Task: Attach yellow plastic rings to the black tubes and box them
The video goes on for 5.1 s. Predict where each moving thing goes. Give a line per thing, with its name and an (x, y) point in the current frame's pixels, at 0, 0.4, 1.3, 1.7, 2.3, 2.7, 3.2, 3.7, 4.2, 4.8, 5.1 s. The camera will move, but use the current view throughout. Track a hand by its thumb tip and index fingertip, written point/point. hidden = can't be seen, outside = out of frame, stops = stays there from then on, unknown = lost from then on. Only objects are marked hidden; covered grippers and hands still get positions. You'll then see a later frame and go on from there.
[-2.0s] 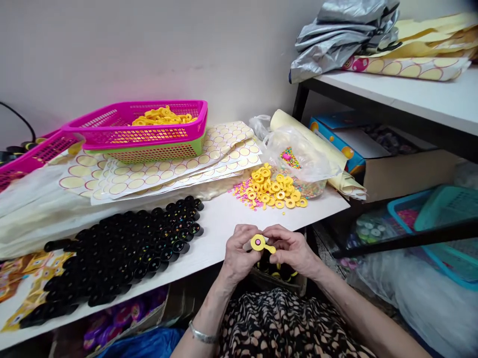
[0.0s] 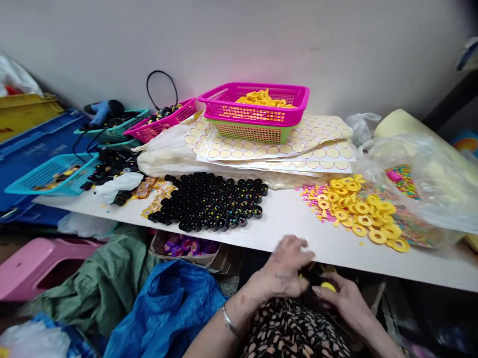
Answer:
black tube: hidden hidden (297, 224) (300, 228) (298, 230) (294, 231) (300, 230) (301, 229) (301, 229) (301, 234) hidden
yellow plastic ring: hidden hidden hidden hidden hidden hidden hidden (322, 206) (306, 246) (304, 229) (303, 231)
left hand: (303, 272)/(310, 258) (263, 213)/(269, 212) (304, 233)/(303, 218) (307, 238)/(304, 221) (307, 237)/(304, 232) (303, 234)/(304, 233) (307, 240)/(304, 230) (299, 223)/(295, 211) (305, 240)/(306, 242) (301, 222)/(304, 226) (302, 222)/(302, 227)
right hand: (318, 286)/(316, 280) (317, 263)/(319, 255) (345, 239)/(339, 243) (340, 236)/(335, 240) (309, 229)/(304, 233) (303, 231)/(297, 233) (322, 207)/(323, 208) (325, 213)/(322, 210) (302, 255)/(300, 240) (301, 234)/(299, 228) (306, 222)/(300, 226)

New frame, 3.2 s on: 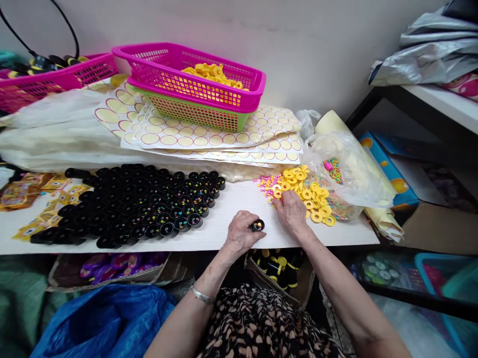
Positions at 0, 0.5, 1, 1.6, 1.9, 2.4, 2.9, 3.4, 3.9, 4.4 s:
black tube: (258, 226) (259, 226) (259, 226) (259, 231) hidden hidden hidden (260, 231) (275, 257) (284, 274)
yellow plastic ring: hidden (277, 201) (264, 243) (261, 225) (261, 227) (260, 227) (261, 225) (263, 226) (273, 246) (287, 270)
left hand: (264, 234)/(261, 224) (257, 220)/(253, 208) (263, 238)/(264, 238) (259, 218)/(261, 222) (259, 218)/(260, 223) (261, 217)/(258, 222) (260, 219)/(259, 223) (253, 233)/(256, 220) (270, 253)/(280, 241) (291, 273)/(296, 269)
right hand: (277, 200)/(278, 201) (280, 207)/(278, 204) (260, 253)/(258, 238) (259, 230)/(257, 225) (263, 218)/(257, 222) (260, 215)/(259, 221) (254, 229)/(258, 224) (257, 231)/(258, 227) (279, 275)/(274, 238) (281, 294)/(272, 253)

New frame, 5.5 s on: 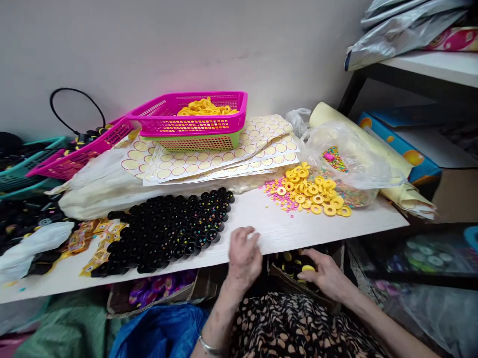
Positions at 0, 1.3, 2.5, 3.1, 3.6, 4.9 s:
black tube: hidden (212, 233) (272, 226) (271, 228) stops
yellow plastic ring: (282, 190) (282, 190) (282, 190) (282, 190) (282, 190) (274, 225)
left hand: (253, 248)/(262, 237) (219, 235)/(212, 241) (280, 231)/(275, 222) (277, 233)/(279, 225) (276, 232)/(279, 226) (266, 219)/(269, 223)
right hand: (300, 274)/(295, 260) (298, 218)/(297, 223) (290, 217)/(289, 221) (276, 223)/(274, 228) (275, 225)/(273, 231) (271, 233)/(270, 227)

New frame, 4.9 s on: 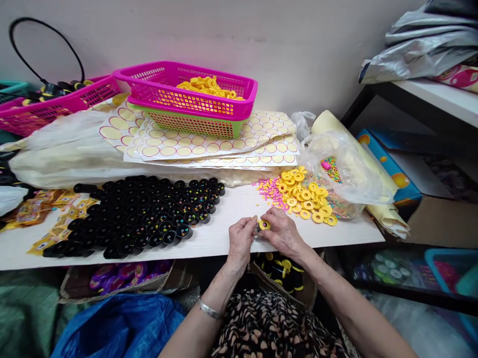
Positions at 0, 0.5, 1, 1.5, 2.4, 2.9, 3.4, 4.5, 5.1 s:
yellow plastic ring: (264, 225) (263, 227) (264, 226) (268, 222) (296, 266) (312, 292) (303, 294) hidden hidden
left hand: (258, 218)/(259, 223) (264, 219)/(262, 224) (264, 218)/(262, 224) (270, 215)/(263, 222) (305, 288)/(305, 260) (317, 315)/(324, 290) (308, 322)/(311, 299) (221, 194)/(226, 194) (253, 222)/(251, 208)
right hand: (260, 232)/(260, 227) (266, 216)/(261, 222) (264, 219)/(260, 221) (260, 225)/(262, 222) (311, 241)/(293, 249) (320, 315)/(295, 277) (307, 318)/(288, 286) (283, 273)/(276, 264) (263, 207)/(260, 209)

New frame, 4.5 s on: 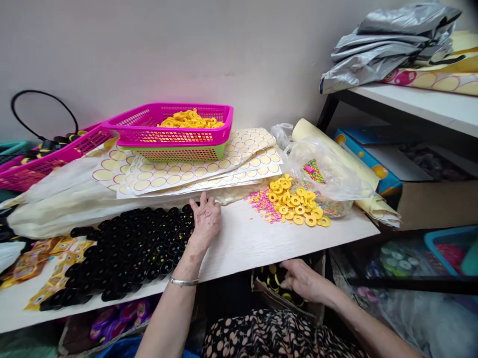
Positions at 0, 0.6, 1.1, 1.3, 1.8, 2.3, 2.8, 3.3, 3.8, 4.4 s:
left hand: (214, 215)/(219, 214) (248, 237)/(245, 223) (251, 243)/(243, 226) (253, 243)/(250, 230) (254, 244)/(250, 232) (254, 243)/(250, 233) (254, 243)/(251, 234) (255, 241)/(251, 233) (255, 241)/(251, 233) (249, 240)/(250, 237)
right hand: (287, 286)/(279, 277) (257, 221)/(255, 223) (241, 215)/(239, 217) (223, 218)/(220, 220) (240, 216)/(240, 221) (247, 217)/(248, 223) (263, 237)/(264, 243) (266, 236)/(264, 240) (261, 233)/(258, 236) (247, 237)/(245, 240)

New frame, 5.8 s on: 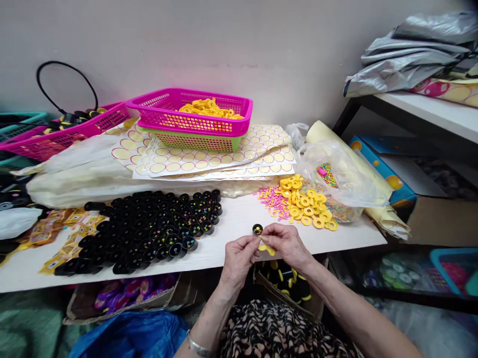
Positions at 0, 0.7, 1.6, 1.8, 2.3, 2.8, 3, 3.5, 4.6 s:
yellow plastic ring: (264, 247) (258, 227) (259, 230) (260, 233) (260, 231) (274, 240) (284, 258) (338, 320) hidden
left hand: (259, 239)/(262, 243) (254, 224)/(256, 232) (260, 221)/(258, 228) (260, 223)/(258, 229) (262, 221)/(258, 230) (269, 254)/(270, 233) (287, 268)/(291, 251) (337, 325)/(346, 294) (298, 326)/(323, 304)
right hand: (262, 237)/(262, 238) (258, 233)/(259, 232) (259, 220)/(257, 227) (259, 225)/(257, 229) (253, 234)/(258, 230) (269, 248)/(270, 241) (289, 279)/(285, 258) (338, 349)/(322, 304) (294, 316)/(292, 294)

